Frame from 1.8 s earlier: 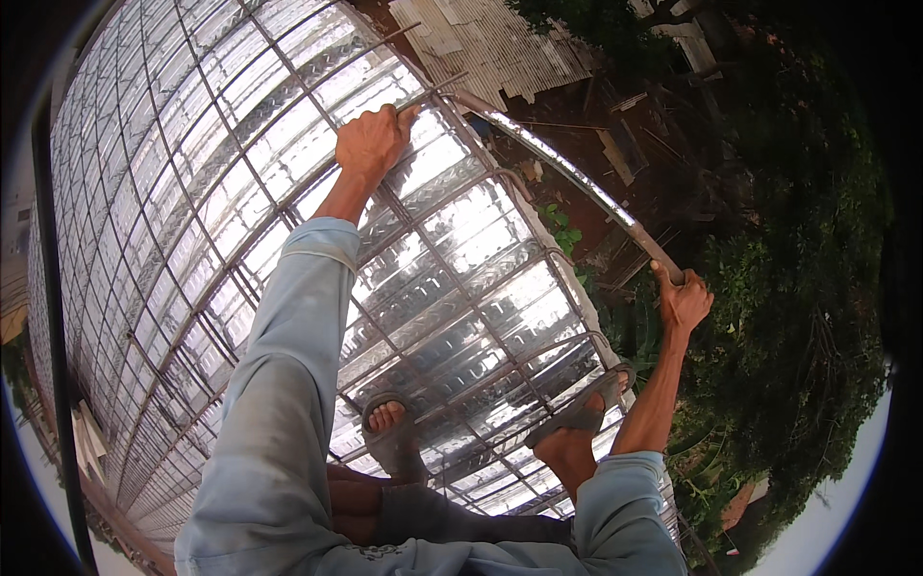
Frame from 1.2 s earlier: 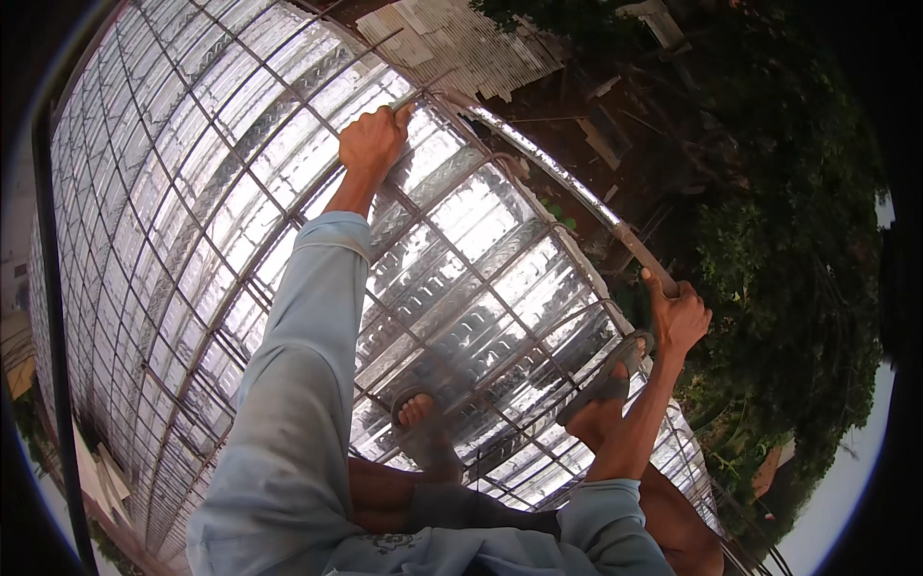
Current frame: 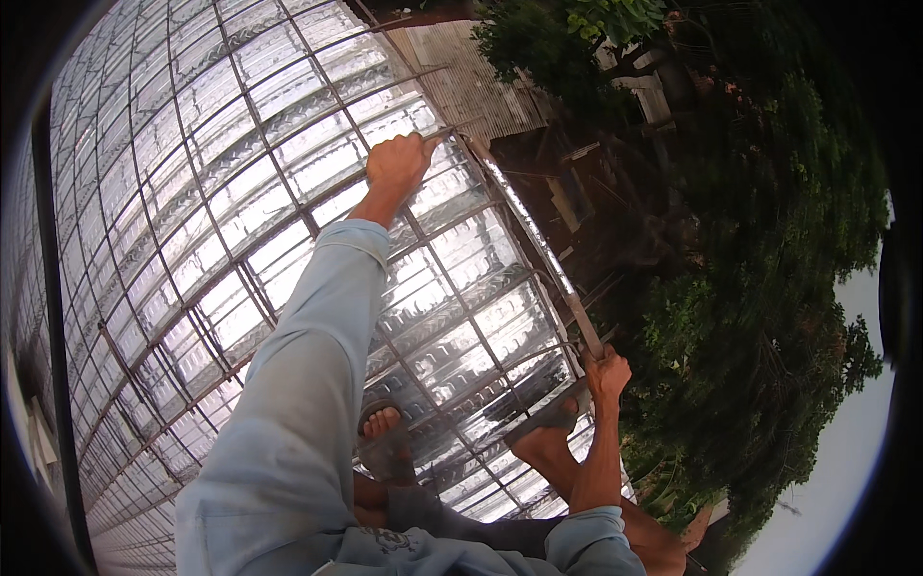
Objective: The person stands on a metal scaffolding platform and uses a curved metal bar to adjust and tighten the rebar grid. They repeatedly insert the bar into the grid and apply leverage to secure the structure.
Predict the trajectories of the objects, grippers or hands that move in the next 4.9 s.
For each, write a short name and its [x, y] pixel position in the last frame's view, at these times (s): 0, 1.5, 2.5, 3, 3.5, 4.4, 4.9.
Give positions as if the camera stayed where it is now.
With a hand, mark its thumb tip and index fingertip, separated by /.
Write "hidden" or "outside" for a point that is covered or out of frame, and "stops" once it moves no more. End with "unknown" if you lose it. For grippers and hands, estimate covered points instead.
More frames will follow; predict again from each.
long shiny metal bending pipe: [549, 255] [642, 166] [592, 144] [570, 144] [577, 138] [565, 132] [560, 138]
left hand: [441, 142]/[412, 156] [449, 146]/[421, 124] [408, 150]/[385, 161] [412, 153]/[391, 162] [423, 158]/[399, 168] stops
right hand: [583, 348]/[601, 357] [717, 197]/[737, 202] [644, 162]/[652, 159] [632, 152]/[639, 150] [645, 144]/[651, 139] [631, 124]/[632, 119] [613, 138]/[623, 133]

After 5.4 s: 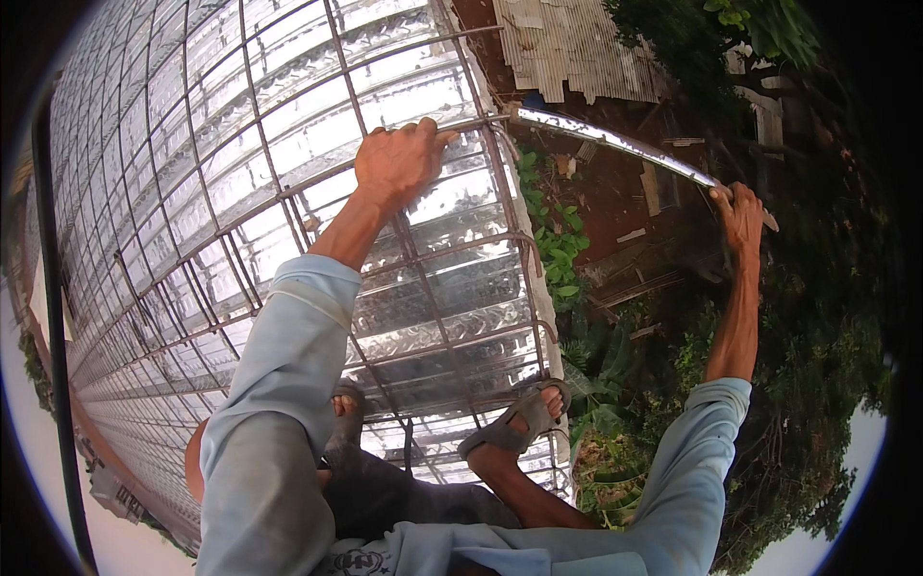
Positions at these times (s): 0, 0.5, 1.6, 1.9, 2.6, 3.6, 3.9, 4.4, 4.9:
long shiny metal bending pipe: [656, 156] [652, 208] [648, 237] [653, 239] [658, 236] [648, 232] [654, 230] [645, 240] [633, 266]
right hand: [712, 189]/[733, 199] [696, 256]/[718, 270] [689, 310]/[712, 324] [698, 311]/[721, 323] [703, 311]/[725, 325] [690, 317]/[710, 334] [701, 318]/[716, 334] [690, 338]/[706, 353] [663, 373]/[675, 398]

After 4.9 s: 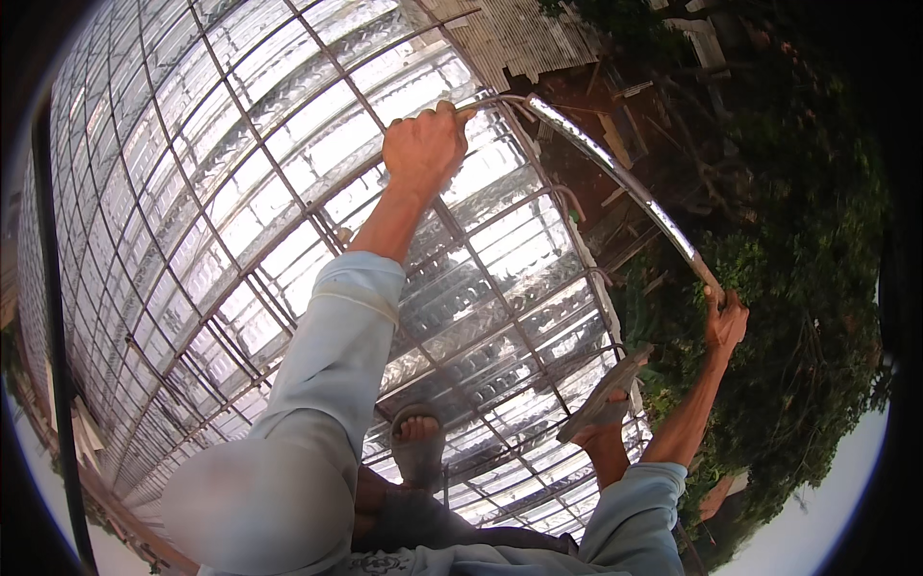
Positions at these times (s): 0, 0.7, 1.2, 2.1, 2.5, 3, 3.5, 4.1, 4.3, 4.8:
long shiny metal bending pipe: [645, 199] [651, 191] [644, 218] [649, 244] [631, 251] [587, 268] [548, 273] [493, 271] [554, 272] [648, 331]
left hand: [468, 117]/[439, 126] [462, 112]/[432, 122] [469, 111]/[440, 120] [469, 106]/[441, 113] [447, 103]/[418, 113] [443, 109]/[412, 120] [437, 107]/[410, 117] [449, 112]/[416, 125] [458, 106]/[427, 119] [454, 107]/[424, 117]
right hand: [707, 284]/[724, 306] [726, 276]/[738, 296] [703, 325]/[716, 346] [679, 377]/[705, 377] [675, 393]/[679, 383] [630, 392]/[638, 403] [581, 413]/[588, 421] [491, 418]/[504, 428] [558, 411]/[569, 418] [681, 439]/[694, 441]

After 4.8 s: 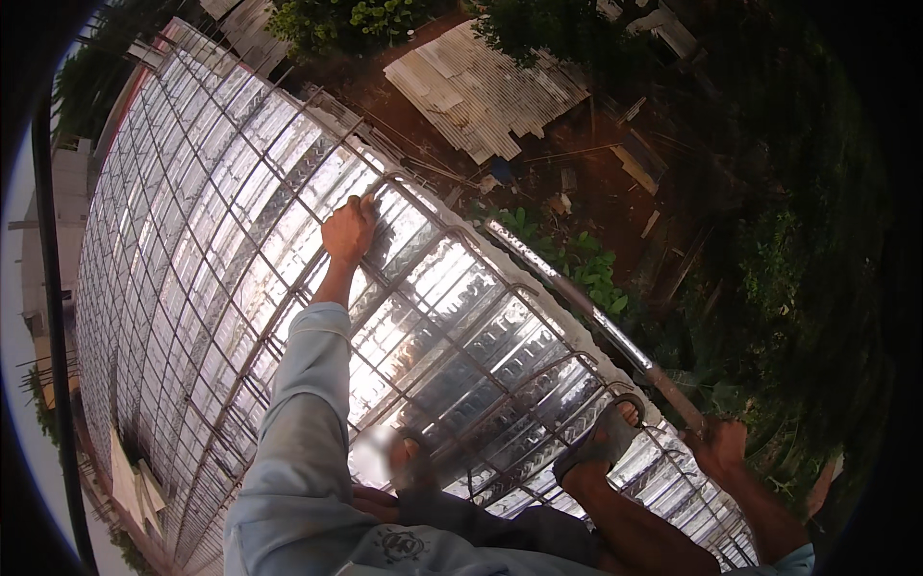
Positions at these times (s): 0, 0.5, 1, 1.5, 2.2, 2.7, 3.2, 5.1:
long shiny metal bending pipe: [613, 331] [612, 279] [532, 264] [480, 283] [548, 151] [541, 94] [516, 74] [479, 80]
left hand: [370, 197]/[358, 210] [364, 203]/[353, 216] [368, 147]/[398, 158] [274, 120]/[308, 124] [315, 195]/[291, 196] [307, 204]/[292, 202] [309, 206]/[300, 208] [311, 213]/[302, 214]
right hand: [684, 436]/[705, 435] [669, 396]/[682, 392] [646, 374]/[670, 370] [600, 381]/[634, 388] [610, 196]/[640, 192] [595, 96]/[618, 91] [566, 61]/[583, 56] [520, 44]/[525, 39]

